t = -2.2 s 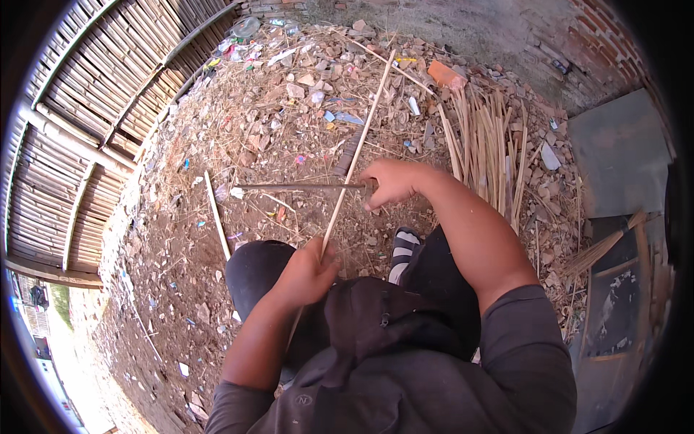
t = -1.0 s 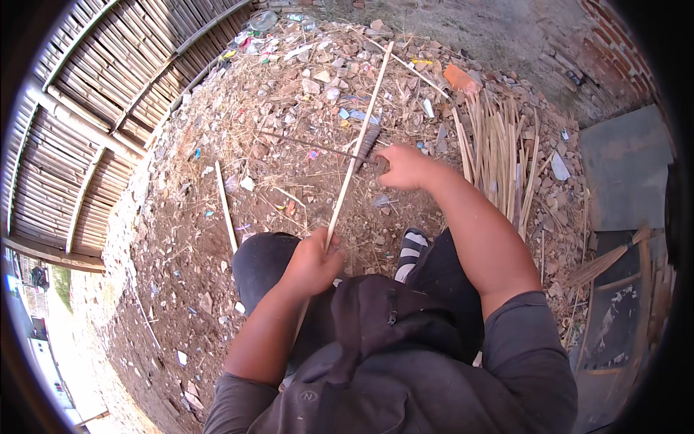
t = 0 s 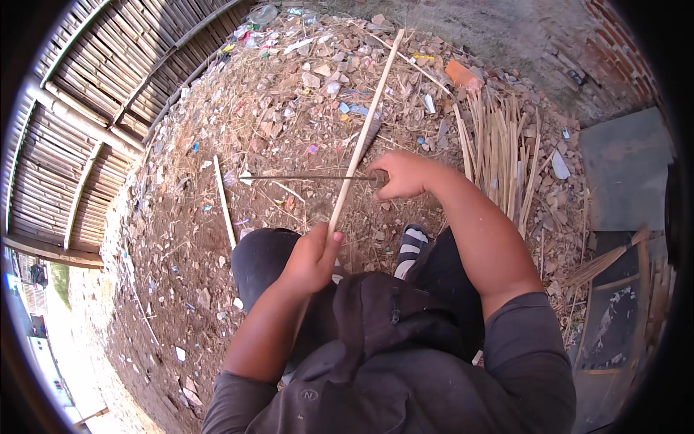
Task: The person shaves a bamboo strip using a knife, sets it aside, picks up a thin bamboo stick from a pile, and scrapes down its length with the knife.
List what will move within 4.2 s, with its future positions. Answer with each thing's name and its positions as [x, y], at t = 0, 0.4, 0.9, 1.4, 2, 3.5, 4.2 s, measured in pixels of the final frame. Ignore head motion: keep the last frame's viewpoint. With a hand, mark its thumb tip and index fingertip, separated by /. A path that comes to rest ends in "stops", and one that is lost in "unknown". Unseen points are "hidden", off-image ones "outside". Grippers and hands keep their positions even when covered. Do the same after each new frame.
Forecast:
long thin bamboo strip: [347, 183] [345, 185] [347, 181] [364, 184] [345, 184] [343, 193] [351, 201]
long dark knife: [319, 178] [330, 135] [353, 98] [364, 80] [325, 160] [315, 167] [322, 177]
left hand: [337, 234]/[331, 245] [343, 243]/[332, 247] [340, 248]/[332, 248] [351, 248]/[338, 247] [337, 215]/[337, 232] [349, 255]/[343, 236] [348, 255]/[345, 236]
right hand: [382, 197]/[376, 184] [382, 182]/[378, 165] [387, 162]/[393, 158] [384, 153]/[377, 146] [384, 183]/[385, 169] [381, 180]/[377, 164] [388, 183]/[384, 170]

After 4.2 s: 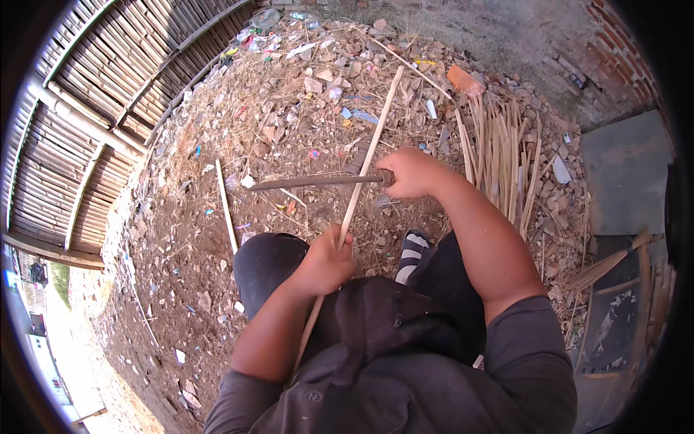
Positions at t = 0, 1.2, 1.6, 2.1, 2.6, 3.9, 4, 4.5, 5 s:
long thin bamboo strip: [352, 205] [350, 195] [345, 193] [360, 198] [347, 196] [341, 189] stops
long dark knife: [324, 180] [336, 139] [329, 152] [329, 183] [346, 122] [315, 180] [323, 171] [337, 122] [330, 131]
left hand: [350, 258]/[347, 240] [351, 259]/[348, 240] [349, 259]/[346, 238] [353, 263]/[349, 249] [344, 277]/[323, 265] [344, 253]/[330, 244] [344, 259]/[331, 247] [338, 258]/[329, 243] [344, 247]/[330, 239]
right hand: [390, 187]/[386, 174] [391, 170]/[393, 159] [384, 177]/[388, 156] [392, 188]/[394, 171] [398, 167]/[404, 154] [380, 183]/[381, 168] [383, 182]/[385, 168] [379, 166]/[384, 154] [378, 168]/[384, 157]

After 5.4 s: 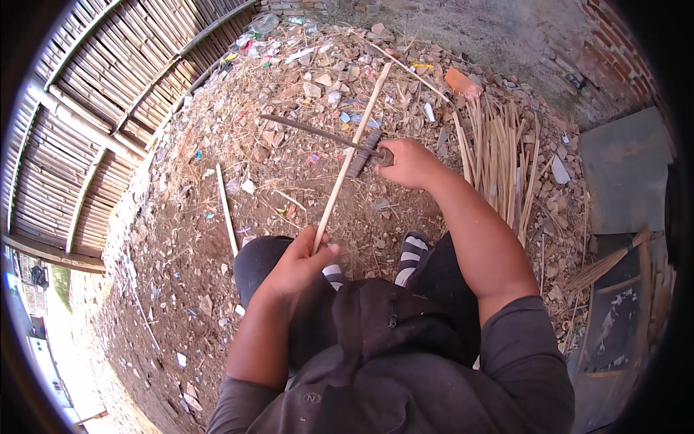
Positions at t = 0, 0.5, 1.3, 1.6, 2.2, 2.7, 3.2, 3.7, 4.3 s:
long dark knife: [331, 137] [310, 160] [318, 155] [342, 121] [311, 184] [308, 187] [336, 136] [355, 108] [309, 175]
left hand: [339, 248]/[328, 243] [334, 260]/[321, 246] [338, 263]/[325, 245] [342, 266]/[331, 249] [337, 268]/[326, 248] [336, 268]/[325, 247] [339, 266]/[329, 247] [333, 269]/[328, 247] [333, 264]/[323, 245]
right hand: [378, 173]/[380, 161] [373, 183]/[371, 173] [375, 180]/[376, 167] [384, 173]/[384, 164] [379, 188]/[378, 174] [377, 186]/[376, 173] [381, 174]/[384, 164] [386, 162]/[392, 153] [377, 182]/[377, 172]

